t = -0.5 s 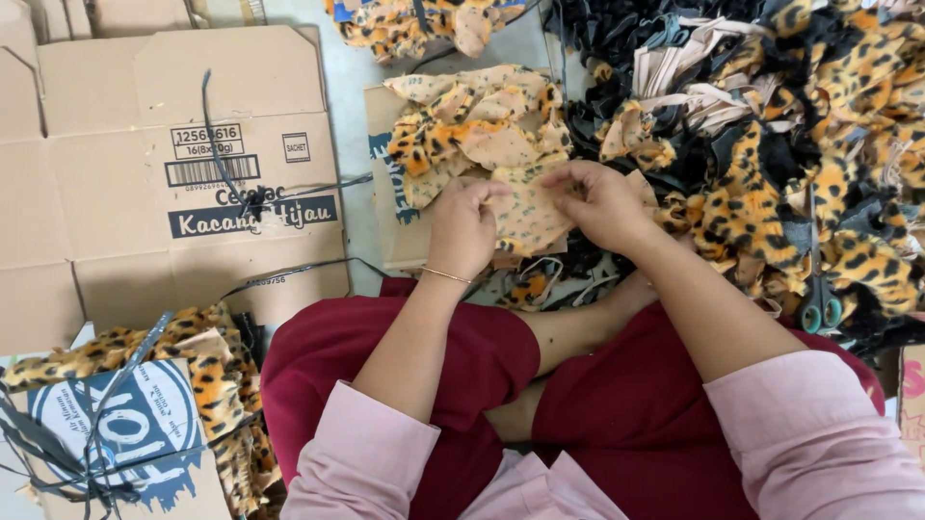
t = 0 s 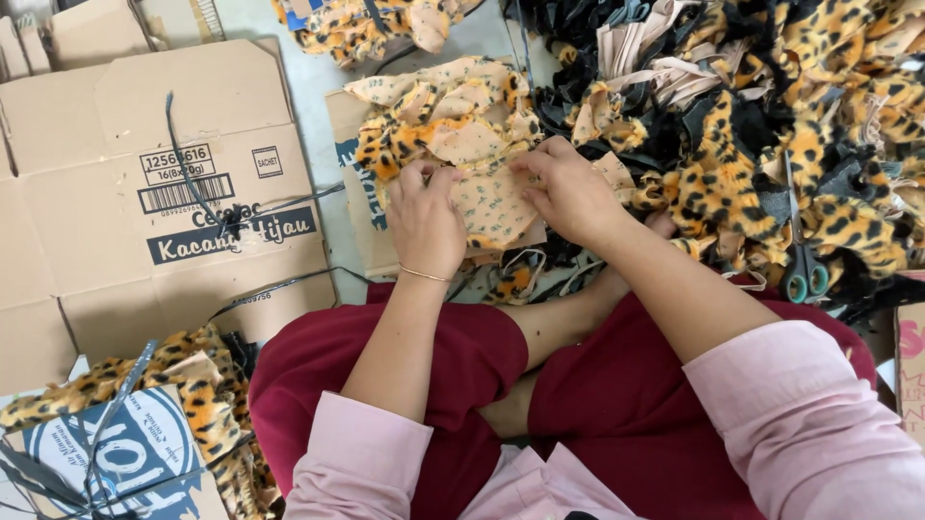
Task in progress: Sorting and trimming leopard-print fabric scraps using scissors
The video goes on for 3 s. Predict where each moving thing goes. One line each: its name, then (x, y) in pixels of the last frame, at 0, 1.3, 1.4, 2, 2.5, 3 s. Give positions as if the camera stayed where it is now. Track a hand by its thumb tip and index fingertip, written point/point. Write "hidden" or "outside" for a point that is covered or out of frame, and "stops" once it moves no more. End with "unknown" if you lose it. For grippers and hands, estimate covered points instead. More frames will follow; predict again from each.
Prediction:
pale spotted fabric scrap: (493, 207) (450, 239) stops
orange leopard-print scrap with beige backing: hidden (571, 169) (528, 210) (441, 191) (403, 222) (402, 218)
left hand: (446, 208)/(455, 180) (551, 153)/(558, 138) (526, 163)/(528, 144) (415, 183)/(410, 151) (372, 180)/(363, 145) (390, 182)/(371, 169)
right hand: (527, 193)/(515, 170) (563, 191)/(572, 163) (517, 239)/(518, 202) (471, 184)/(485, 134) (433, 256)/(415, 234) (413, 292)/(418, 232)

